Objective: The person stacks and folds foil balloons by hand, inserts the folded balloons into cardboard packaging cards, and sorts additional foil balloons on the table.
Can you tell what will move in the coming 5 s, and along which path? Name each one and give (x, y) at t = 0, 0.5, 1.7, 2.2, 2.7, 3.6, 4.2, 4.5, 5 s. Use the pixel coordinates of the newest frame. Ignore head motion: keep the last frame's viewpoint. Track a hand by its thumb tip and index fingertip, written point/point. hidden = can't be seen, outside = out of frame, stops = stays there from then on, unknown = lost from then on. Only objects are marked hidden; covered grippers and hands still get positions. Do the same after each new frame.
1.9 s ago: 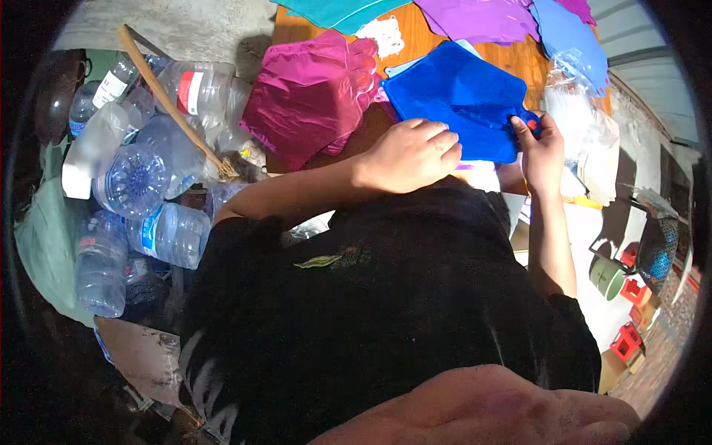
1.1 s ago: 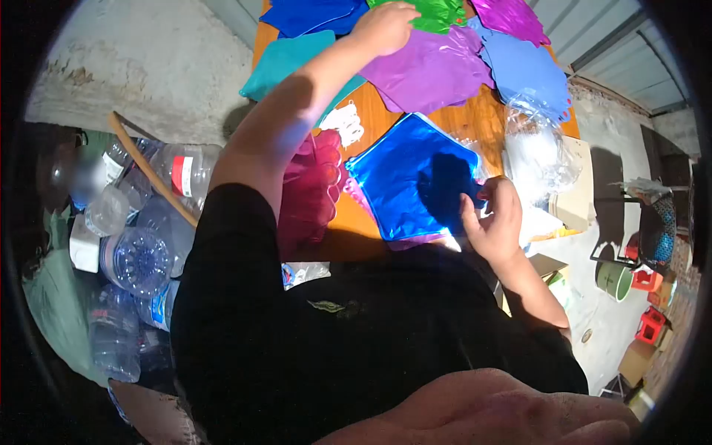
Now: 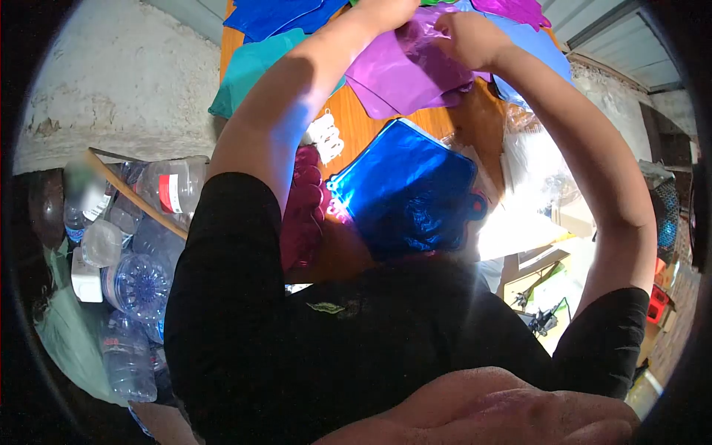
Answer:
green foil balloon: (434, 2) (412, 4) (412, 6) hidden hidden (399, 193) (405, 190) stops
left hand: (409, 8)/(403, 10) outside outside unknown
right hand: (437, 43)/(441, 28) (430, 14)/(426, 1) (436, 9)/(442, 9) unknown

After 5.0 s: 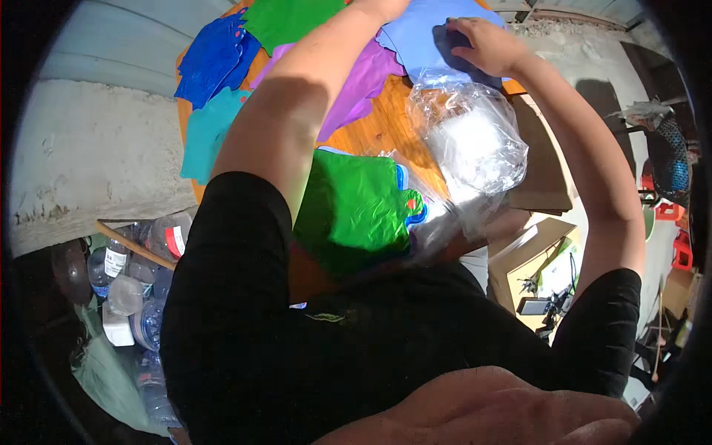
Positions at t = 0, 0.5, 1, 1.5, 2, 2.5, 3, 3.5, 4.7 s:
magenta foil balloon stack: outside outside outside (395, 54) (360, 143) (326, 239) (336, 235) (335, 246) (345, 247)
right hand: (460, 46)/(455, 24) (464, 44)/(464, 30) (442, 12)/outside unknown

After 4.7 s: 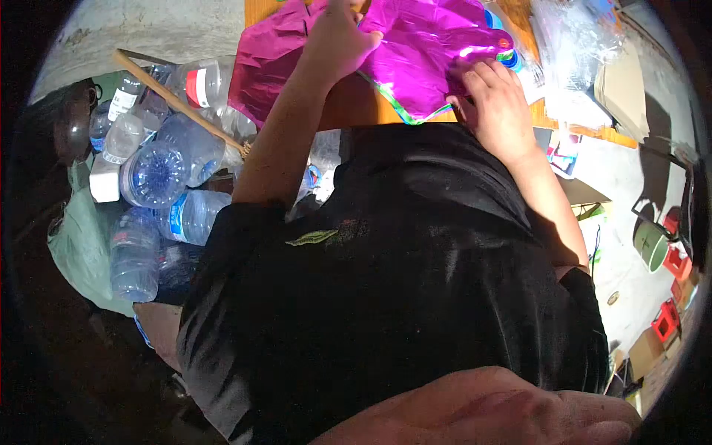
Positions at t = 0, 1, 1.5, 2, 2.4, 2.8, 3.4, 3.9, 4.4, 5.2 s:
magenta foil balloon stack: (428, 53) (430, 63) (433, 67) (433, 68) (436, 65) (436, 65) (434, 63) (434, 68) (433, 62) (428, 70)
left hand: (381, 31)/(359, 6) (372, 64)/(363, 29) (354, 66)/(371, 35) (359, 67)/(365, 42) (355, 58)/(361, 44) (350, 60)/(361, 54) (390, 13)/(378, 0) (399, 22)/(396, 24) (381, 25)/(368, 22) (351, 62)/(362, 44)
right hand: (462, 97)/(462, 72) (505, 65)/(512, 29) (519, 86)/(514, 34) (523, 84)/(514, 47) (526, 83)/(518, 46) (522, 68)/(523, 45) (526, 63)/(524, 46) (489, 32)/(490, 10) (493, 31)/(487, 18) (516, 89)/(508, 37)

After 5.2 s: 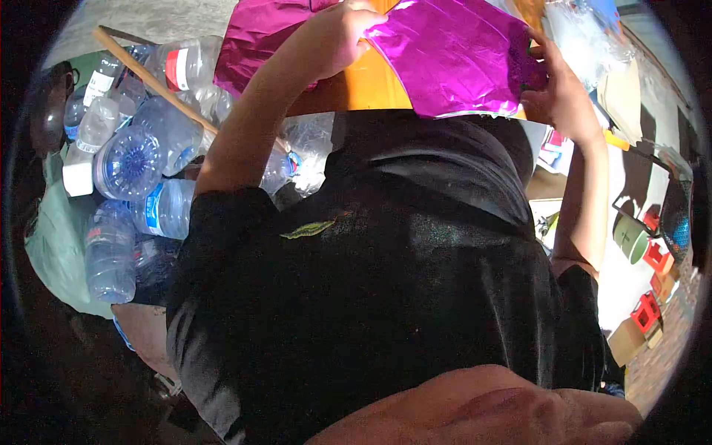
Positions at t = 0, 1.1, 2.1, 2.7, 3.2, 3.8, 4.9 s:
magenta foil balloon stack: (451, 56) (451, 54) (447, 50) (445, 57) (451, 69) (461, 75) (446, 51)
left hand: (371, 38)/(383, 20) (367, 38)/(368, 32) (419, 1)/outside (416, 6)/(417, 8) (402, 24)/(408, 21) (425, 50)/(438, 43) (438, 49)/(431, 32)
right hand: (531, 85)/(530, 35) (534, 71)/(535, 45) (532, 56)/(533, 38) (501, 43)/(499, 20) (511, 49)/(497, 36) (526, 78)/(518, 53) (463, 46)/(474, 39)

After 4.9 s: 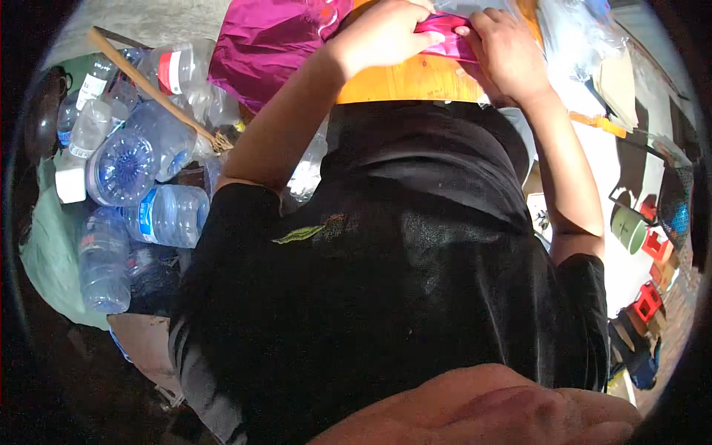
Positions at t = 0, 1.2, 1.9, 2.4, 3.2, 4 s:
magenta foil balloon stack: (447, 39) (471, 46) (473, 51) (471, 18) (467, 42) (474, 63)
left hand: (440, 36)/(432, 21) (461, 44)/(455, 4) (460, 31)/(468, 7) outside/(470, 1) (463, 20)/(469, 24) (442, 7)/(471, 10)
right hand: (465, 33)/(475, 27) (483, 93)/(495, 47) (485, 49)/(490, 33) outside (493, 24)/(487, 11) (508, 35)/(504, 37)

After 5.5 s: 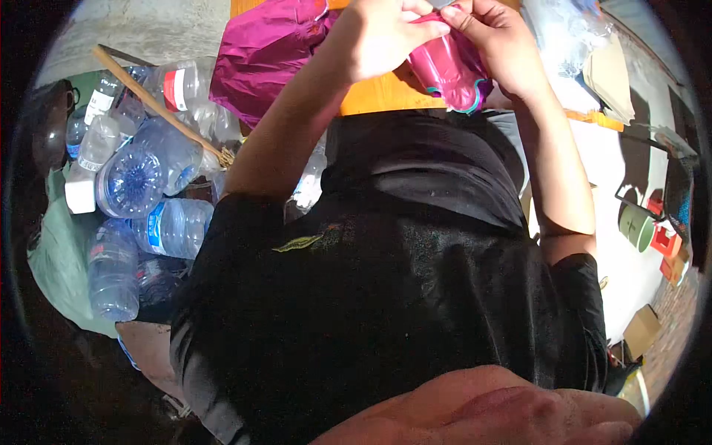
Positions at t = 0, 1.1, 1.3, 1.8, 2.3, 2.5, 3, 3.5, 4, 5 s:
magenta foil balloon stack: (447, 62) (444, 40) (440, 59) (442, 60) (446, 77) (447, 75) (451, 70) (453, 66) (455, 60) (465, 38)
left hand: (445, 26)/(439, 31) (430, 28)/(438, 27) (433, 34)/(438, 45) (415, 44)/(421, 50) (401, 43)/(434, 45) (395, 45)/(432, 51) (446, 35)/(448, 34) (441, 44)/(449, 40) (437, 46)/(448, 52) (471, 45)/(475, 45)
right hand: (445, 11)/(447, 20) (470, 41)/(469, 28) (463, 55)/(464, 45) (473, 56)/(475, 50) (488, 60)/(481, 48) (489, 60)/(480, 51) (498, 55)/(490, 51) (475, 54)/(469, 47) (482, 47)/(477, 43) (494, 40)/(476, 36)

